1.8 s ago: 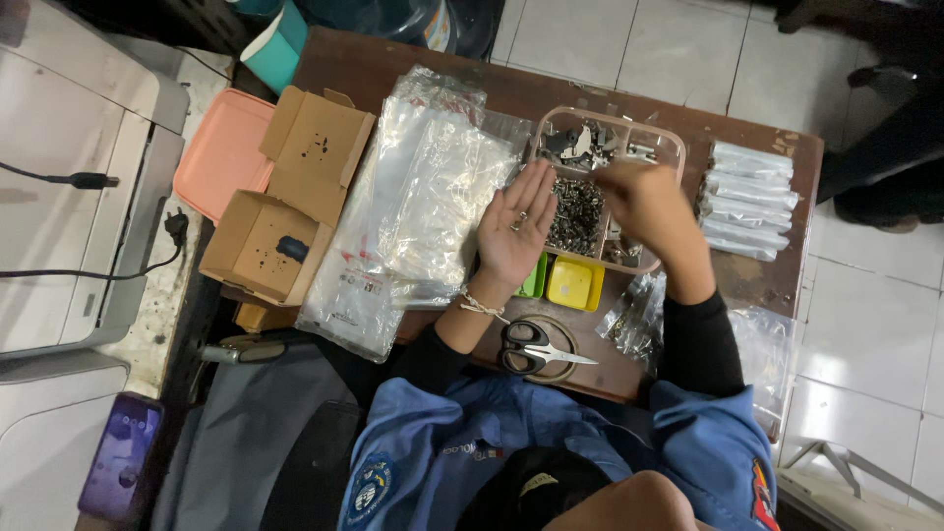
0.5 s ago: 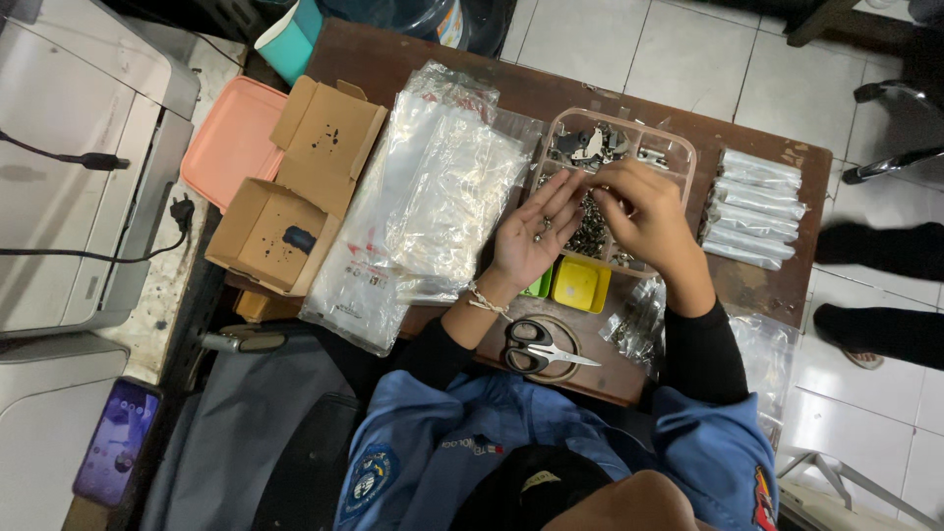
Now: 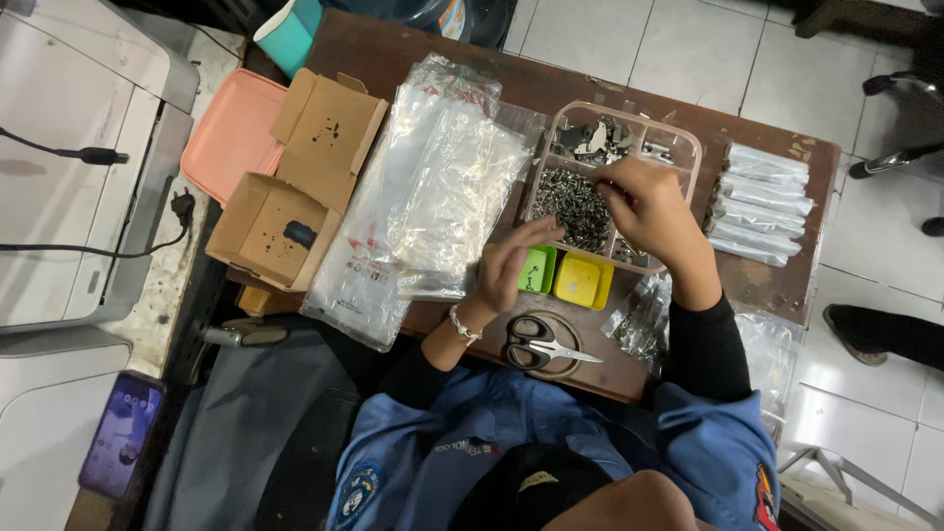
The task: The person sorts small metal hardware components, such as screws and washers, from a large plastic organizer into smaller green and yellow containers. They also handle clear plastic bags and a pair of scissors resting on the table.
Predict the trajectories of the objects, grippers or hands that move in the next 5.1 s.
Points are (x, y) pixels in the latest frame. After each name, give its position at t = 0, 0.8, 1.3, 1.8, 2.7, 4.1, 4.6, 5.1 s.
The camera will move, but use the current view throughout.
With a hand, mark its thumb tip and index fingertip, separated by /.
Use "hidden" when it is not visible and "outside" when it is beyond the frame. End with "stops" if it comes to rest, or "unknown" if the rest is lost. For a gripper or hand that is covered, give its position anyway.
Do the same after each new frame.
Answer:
bunch of small metal screws: hidden hidden (546, 249) (521, 238) (539, 248) (542, 253) stops
left hand: (519, 254)/(547, 222) (500, 209)/(528, 190) (539, 204)/(578, 190) (487, 196)/(535, 167) (513, 202)/(562, 183) (522, 208)/(568, 188) stops
right hand: (601, 189)/(590, 181) (572, 210)/(563, 201) (565, 240)/(539, 229) (576, 231)/(574, 225) (598, 207)/(576, 201) (586, 243)/(559, 242) (578, 249)/(549, 245) (587, 249)/(558, 246)

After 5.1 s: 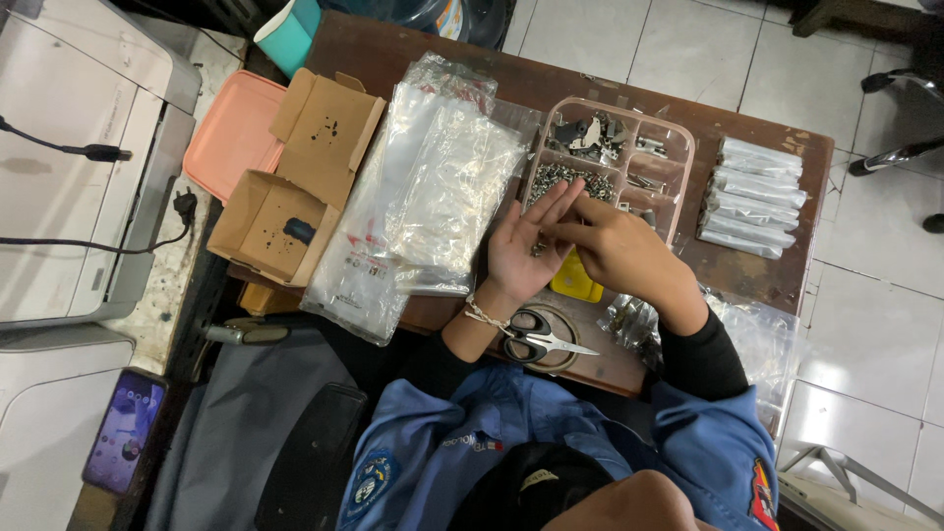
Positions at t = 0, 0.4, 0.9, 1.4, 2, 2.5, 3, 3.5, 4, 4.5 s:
bunch of small metal screws: (538, 248) (537, 248) (534, 253) (511, 248) hidden hidden hidden hidden hidden hidden
bunch of small metal screws: hidden hidden hidden hidden hidden hidden (540, 249) (519, 244) (519, 246) (532, 248)
left hand: (515, 202)/(562, 182) (512, 201)/(562, 182) (513, 201)/(563, 181) (487, 210)/(519, 197) (505, 225)/(525, 206) (518, 206)/(543, 185) (528, 209)/(555, 201) (499, 202)/(538, 181) (500, 204)/(536, 181) (513, 205)/(552, 186)
right hand: (581, 240)/(552, 237) (580, 250)/(554, 253) (574, 258)/(548, 262) (599, 239)/(569, 237) (559, 225)/(550, 216) (569, 209)/(551, 201) (553, 234)/(536, 223) (565, 224)/(566, 217) (582, 209)/(575, 203) (545, 240)/(524, 232)

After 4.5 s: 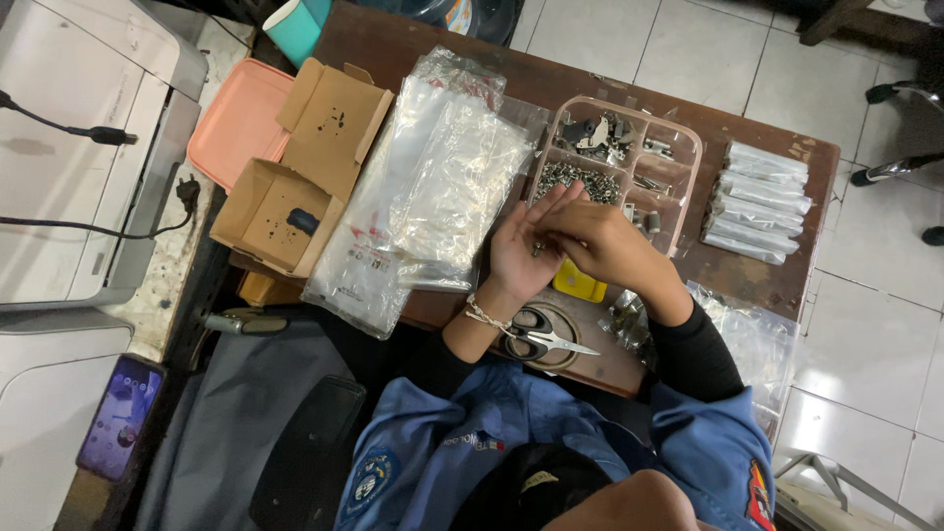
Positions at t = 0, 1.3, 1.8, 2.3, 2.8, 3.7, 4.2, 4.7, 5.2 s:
bunch of small metal screws: hidden hidden (582, 176) (551, 238) (553, 241) hidden hidden hidden hidden
left hand: (522, 201)/(561, 183) (487, 202)/(518, 190) (505, 189)/(527, 174) (548, 175)/(582, 171) (542, 186)/(580, 180) (526, 237)/(548, 195) (492, 218)/(510, 177) (481, 206)/(506, 179) (540, 165)/(572, 155)
right hand: (554, 236)/(534, 228) (573, 224)/(561, 218) (585, 188)/(573, 180) (558, 222)/(539, 215) (558, 220)/(541, 214) (586, 202)/(568, 183) (565, 210)/(557, 193) (570, 221)/(562, 221) (584, 200)/(582, 195)

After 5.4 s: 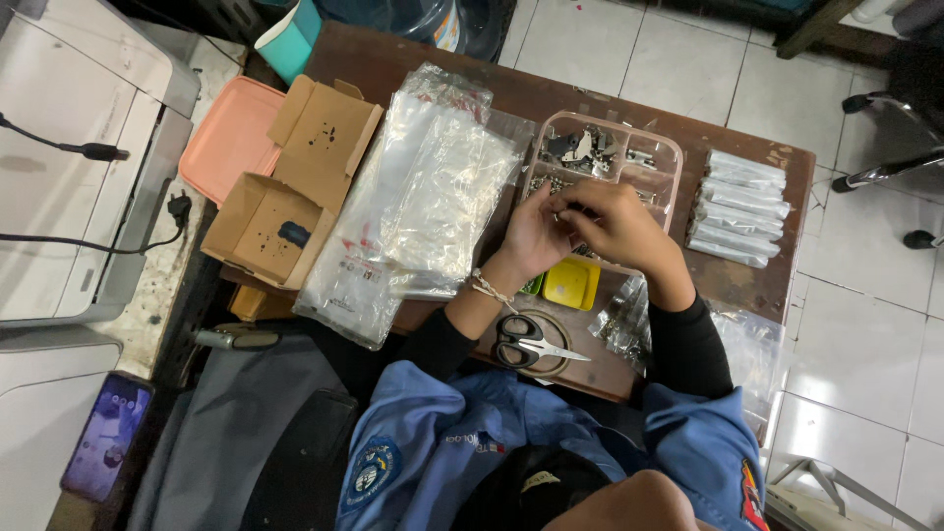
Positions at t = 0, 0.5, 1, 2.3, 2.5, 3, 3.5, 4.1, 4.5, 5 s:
bunch of small metal screws: (558, 215) (554, 225) (546, 232) (541, 233) (529, 235) (511, 243) (508, 242) hidden hidden hidden
left hand: (546, 183)/(558, 204) (542, 177)/(580, 176) (537, 181)/(583, 179) (538, 189)/(573, 177) (535, 205)/(552, 174) (522, 227)/(529, 180) (516, 229)/(528, 196) (504, 235)/(548, 228) (482, 223)/(525, 214) (517, 195)/(544, 177)
right hand: (563, 216)/(557, 209) (571, 218)/(558, 219) (567, 217)/(551, 213) (591, 203)/(572, 199) (592, 202)/(575, 196) (590, 202)/(574, 197) (590, 204)/(573, 201) (585, 212)/(569, 199) (556, 236)/(550, 228) (569, 213)/(559, 207)

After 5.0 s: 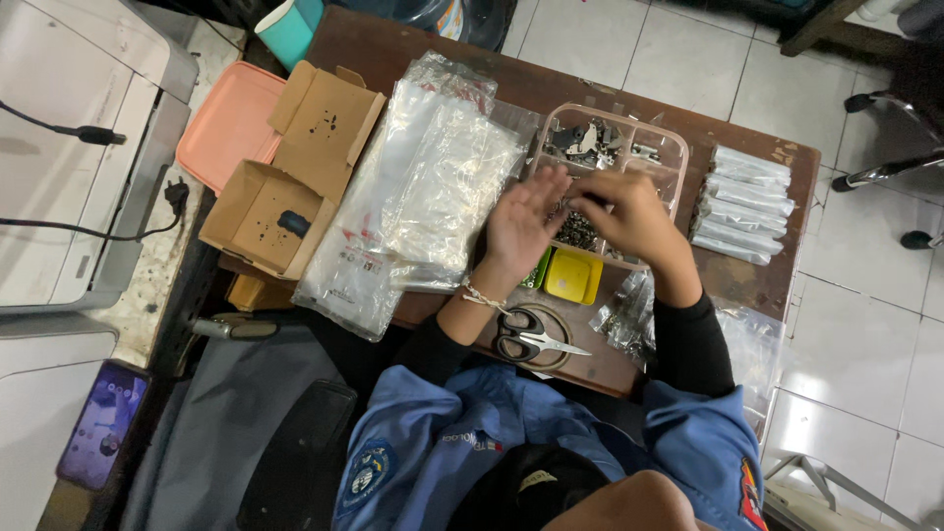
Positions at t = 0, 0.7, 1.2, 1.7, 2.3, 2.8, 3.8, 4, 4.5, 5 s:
bunch of small metal screws: (568, 201) (550, 241) (550, 244) (526, 240) hidden hidden hidden hidden hidden hidden
bunch of small metal screws: hidden hidden hidden hidden hidden (566, 215) (554, 235) stops
left hand: (522, 186)/(549, 168) (542, 191)/(582, 180) (533, 191)/(581, 182) (502, 196)/(551, 180) (498, 224)/(544, 211) (517, 195)/(549, 179) (540, 192)/(584, 185) stops
right hand: (574, 205)/(565, 199) (563, 222)/(548, 217) (575, 224)/(569, 217) (585, 204)/(573, 194) (562, 223)/(556, 218) (573, 223)/(561, 212) (556, 226)/(544, 221) (557, 227)/(545, 222) stops

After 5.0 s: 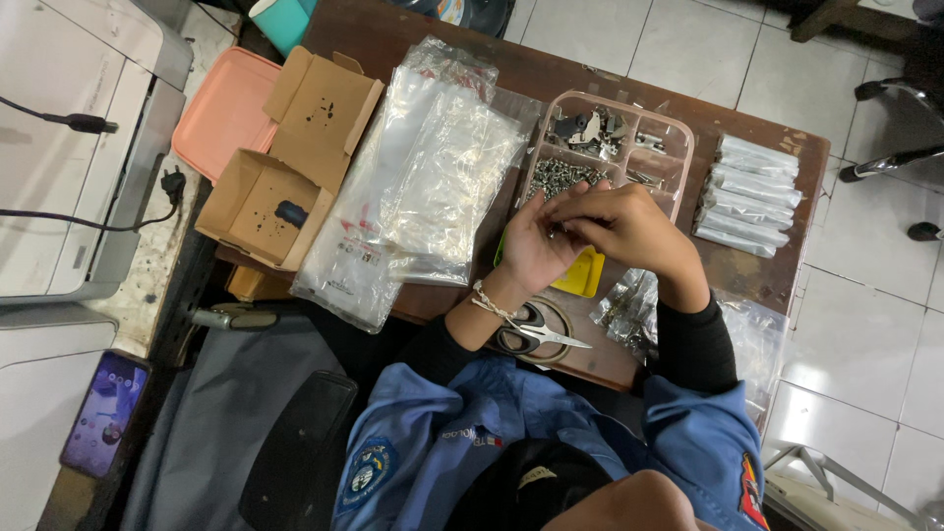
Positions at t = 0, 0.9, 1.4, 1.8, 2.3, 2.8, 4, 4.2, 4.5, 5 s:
bunch of small metal screws: (552, 232) (510, 231) (491, 231) (501, 230) (524, 235) hidden hidden hidden hidden hidden
bunch of small metal screws: hidden hidden hidden hidden hidden hidden hidden (564, 194) (542, 222) (521, 233)
left hand: (540, 183)/(588, 174) (506, 197)/(544, 177) (476, 193)/(501, 175) (488, 191)/(516, 173) (507, 199)/(539, 185) (496, 214)/(536, 213) (475, 197)/(500, 196) (493, 192)/(514, 183) (522, 191)/(564, 179) (499, 187)/(535, 169)
right hand: (562, 223)/(546, 219) (564, 225)/(548, 219) (558, 216)/(544, 208) (560, 205)/(550, 199) (555, 213)/(530, 202) (563, 208)/(559, 205) (556, 210)/(550, 210) (572, 201)/(560, 193) (555, 229)/(540, 220) (583, 186)/(576, 177)

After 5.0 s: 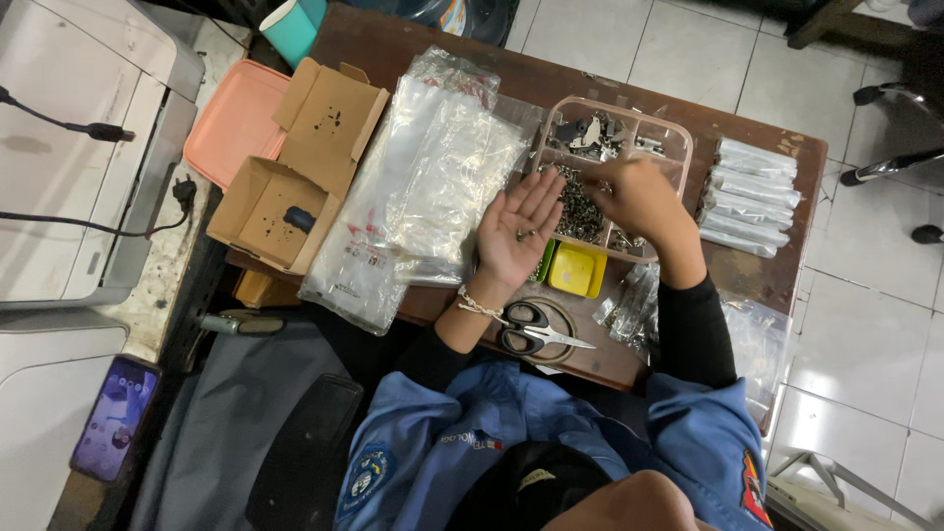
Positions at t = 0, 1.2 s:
bunch of small metal screws: (524, 235) (560, 231)
left hand: (502, 191)/(537, 173) (545, 184)/(584, 174)
right hand: (584, 189)/(577, 180) (583, 219)/(565, 213)

